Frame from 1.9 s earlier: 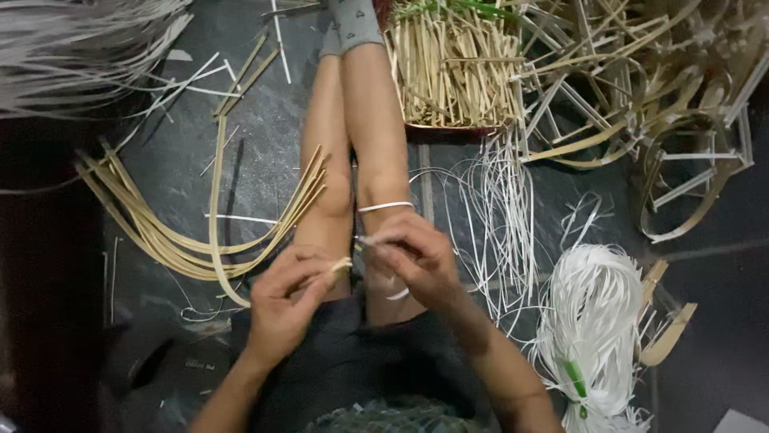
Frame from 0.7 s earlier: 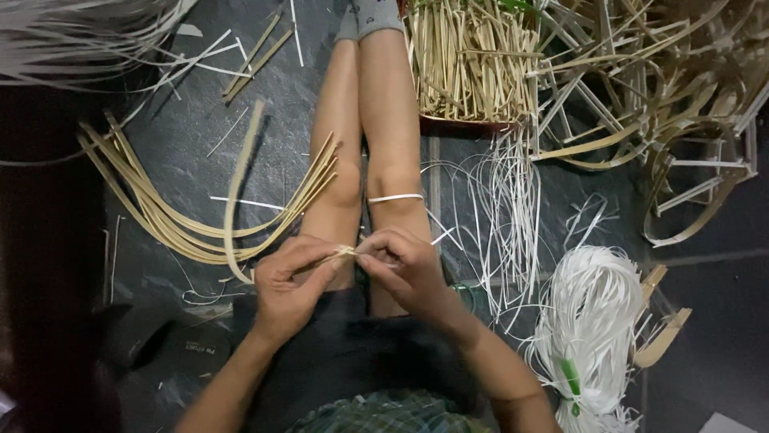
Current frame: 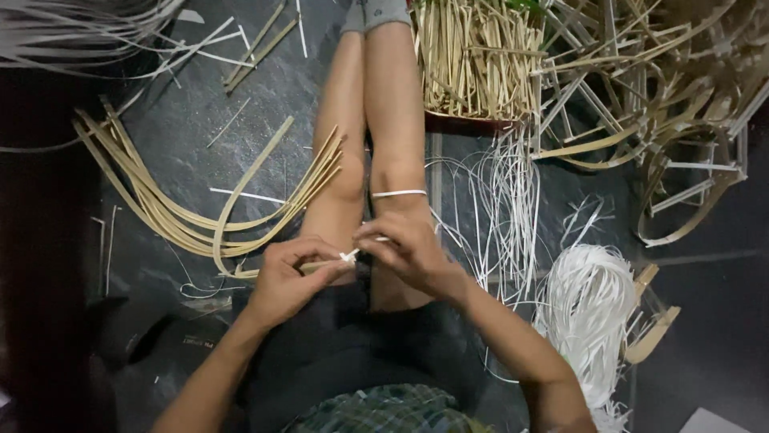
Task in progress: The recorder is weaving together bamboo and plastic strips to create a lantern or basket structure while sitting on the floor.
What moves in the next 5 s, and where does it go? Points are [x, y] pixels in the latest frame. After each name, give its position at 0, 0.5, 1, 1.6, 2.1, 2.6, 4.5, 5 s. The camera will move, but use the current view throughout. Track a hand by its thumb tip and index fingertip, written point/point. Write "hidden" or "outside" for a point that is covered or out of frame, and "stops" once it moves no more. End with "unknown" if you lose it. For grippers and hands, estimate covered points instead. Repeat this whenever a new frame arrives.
curved bamboo strip with short crosspiece: [228, 273] [223, 274] [237, 259] [192, 264] [187, 250] [193, 251] hidden hidden
white plastic binding strip: [361, 249] [349, 230] [369, 281] [359, 275] [357, 274] [388, 255] hidden [456, 192]
left hand: [341, 269]/[343, 262] [326, 265]/[333, 254] [353, 265]/[364, 253] [340, 268]/[348, 252] [349, 273]/[355, 254] [379, 296]/[364, 282] unknown
right hand: [366, 248]/[365, 243] [351, 225]/[373, 222] [354, 312]/[378, 317] [367, 296]/[356, 301] [361, 276]/[359, 284] [406, 225]/[401, 249] [476, 295]/[465, 273] [669, 280]/[667, 271]

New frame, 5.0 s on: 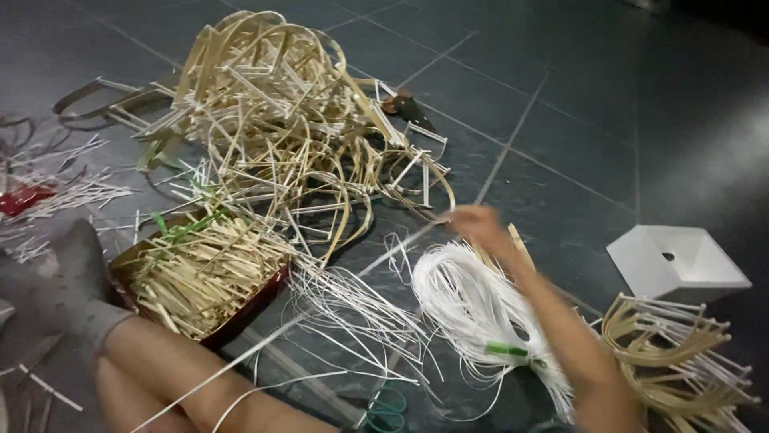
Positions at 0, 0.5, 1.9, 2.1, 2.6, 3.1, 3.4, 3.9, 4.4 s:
curved bamboo strip with short crosspiece: hidden [105, 413] outside outside outside outside outside outside outside
white plastic binding strip: [288, 327] [305, 386] [136, 412] [188, 358] outside [173, 374] outside outside outside
right hand: [450, 221]/[447, 216] [468, 231]/[466, 221] [154, 354]/[151, 343] [222, 289]/[217, 284] outside [200, 286]/[201, 277] [195, 375]/[179, 390] outside outside

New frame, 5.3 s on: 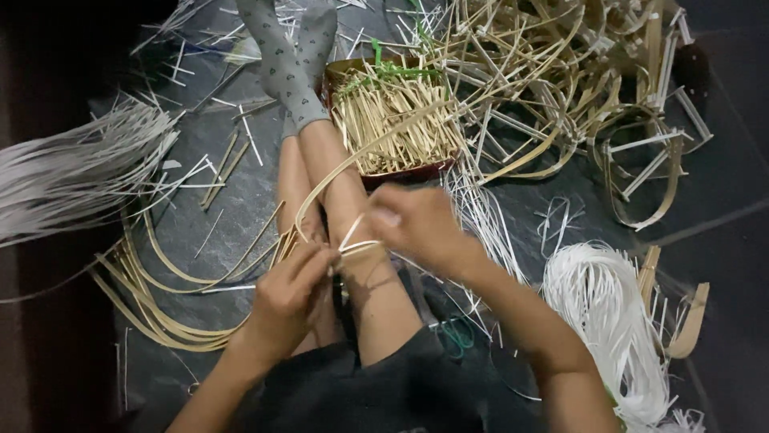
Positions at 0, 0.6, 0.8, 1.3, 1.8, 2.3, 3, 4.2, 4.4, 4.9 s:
curved bamboo strip with short crosspiece: [336, 253] [335, 247] [310, 225] [305, 227] [321, 239] [320, 236] [287, 199] [338, 258] [350, 262] [355, 269]
white plastic binding strip: [352, 231] [331, 272] [330, 250] [333, 238] [347, 253] [340, 268] [310, 241] [374, 288] [388, 256] [403, 261]
left hand: [329, 274]/[333, 250] [318, 273]/[321, 251] [321, 275]/[324, 255] [324, 272]/[323, 253] [299, 258]/[297, 241] [294, 267]/[292, 246] [278, 224]/[270, 203] [310, 278]/[307, 269] [320, 284]/[329, 262] [322, 290]/[331, 269]
right hand: [374, 210]/[381, 200] [340, 289]/[341, 277] [331, 241]/[344, 238] [338, 221]/[349, 218] [389, 234]/[385, 215] [399, 148]/[401, 104] [347, 274]/[339, 264] [381, 277]/[373, 276] [414, 266]/[406, 256] [422, 247]/[405, 242]

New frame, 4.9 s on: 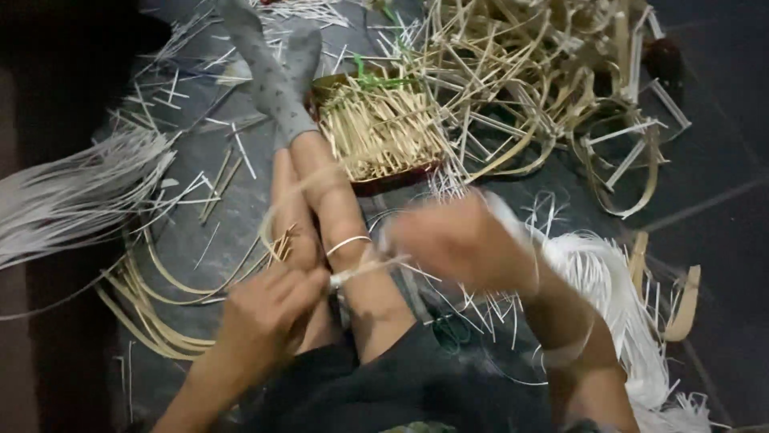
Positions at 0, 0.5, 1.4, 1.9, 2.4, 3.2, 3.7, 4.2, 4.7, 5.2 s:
curved bamboo strip with short crosspiece: [344, 277] [342, 263] hidden hidden hidden [309, 231] [309, 237] [318, 246] [325, 244] [322, 237]
white plastic binding strip: [384, 263] [356, 322] [411, 276] [482, 209] [444, 229] [328, 288] [327, 301] [335, 310] [337, 317] [339, 296]
left hand: [312, 300]/[320, 278] [308, 286]/[323, 256] unknown
right hand: [401, 247]/[386, 245] [375, 362]/[379, 373] [455, 271]/[446, 279] [661, 222]/[640, 234] [651, 113]/[645, 112] [360, 298]/[380, 300] [373, 335]/[368, 332] [378, 340]/[369, 341] [369, 351]/[359, 348] [358, 332]/[365, 345]

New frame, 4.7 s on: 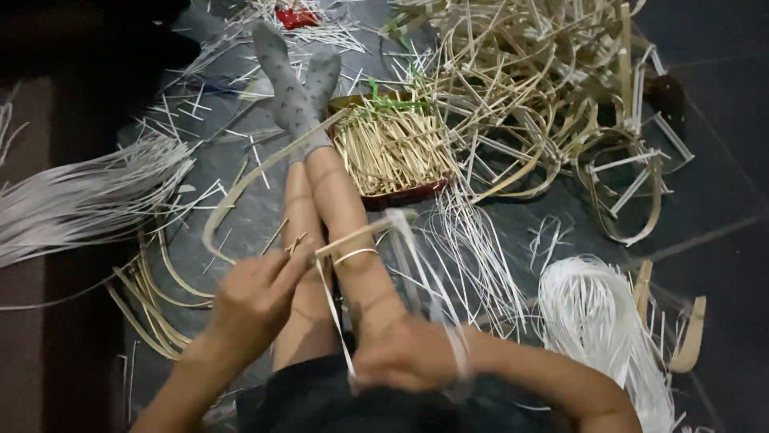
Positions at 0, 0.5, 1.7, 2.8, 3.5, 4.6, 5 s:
curved bamboo strip with short crosspiece: [327, 249] [323, 242] [310, 252] [331, 277] [320, 270] [326, 285] [295, 263]
white plastic binding strip: [338, 322] [338, 301] [309, 282] [329, 239] [317, 323] [327, 247] [291, 317]
left hand: [294, 278]/[308, 245] [299, 258]/[307, 237] [288, 270]/[294, 246] [306, 286]/[305, 275] [292, 288]/[301, 256] [304, 297]/[302, 283] [269, 290]/[277, 254]
right hand: [370, 356]/[360, 353] [358, 337]/[366, 350] [329, 285]/[327, 272] [343, 212]/[345, 211] [338, 322]/[328, 304] [340, 241]/[341, 234] [314, 349]/[310, 345]

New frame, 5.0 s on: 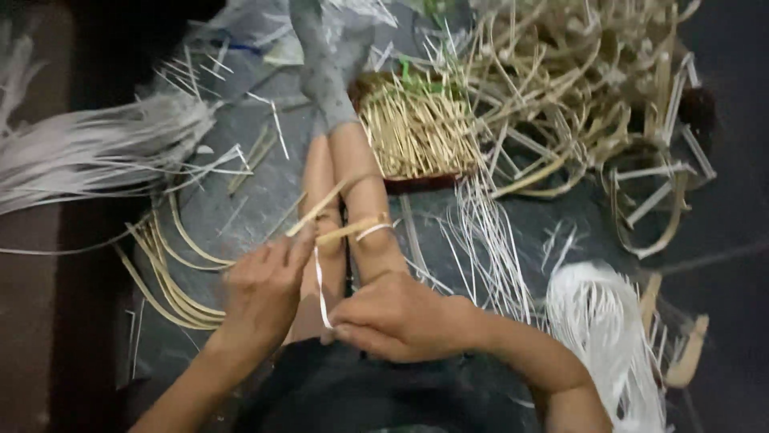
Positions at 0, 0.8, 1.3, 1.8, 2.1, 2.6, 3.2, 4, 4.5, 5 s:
curved bamboo strip with short crosspiece: [324, 237] [318, 231] [313, 245] [314, 244] [331, 257] [326, 250] [329, 246] [344, 259] [218, 174] [343, 230]
white plastic binding strip: [322, 291] [317, 255] [327, 269] [322, 285] [333, 234] [354, 266] [335, 299] [352, 239] [409, 217] [357, 245]
left hand: [295, 260]/[308, 225] [298, 258]/[304, 231] [293, 271]/[302, 239] [293, 268]/[302, 240] [316, 270]/[315, 253] [311, 267]/[317, 246] [307, 265]/[317, 241] [329, 272]/[331, 251] [225, 185]/[229, 173] [337, 241]/[337, 222]
right hand: [342, 326]/[336, 322] [325, 277]/[317, 267] [340, 287]/[336, 289] [339, 298]/[341, 297] [351, 225]/[348, 221] [353, 259]/[347, 254] [355, 318]/[355, 326] [371, 224]/[373, 237] [587, 261]/[577, 266] [378, 254]/[370, 226]

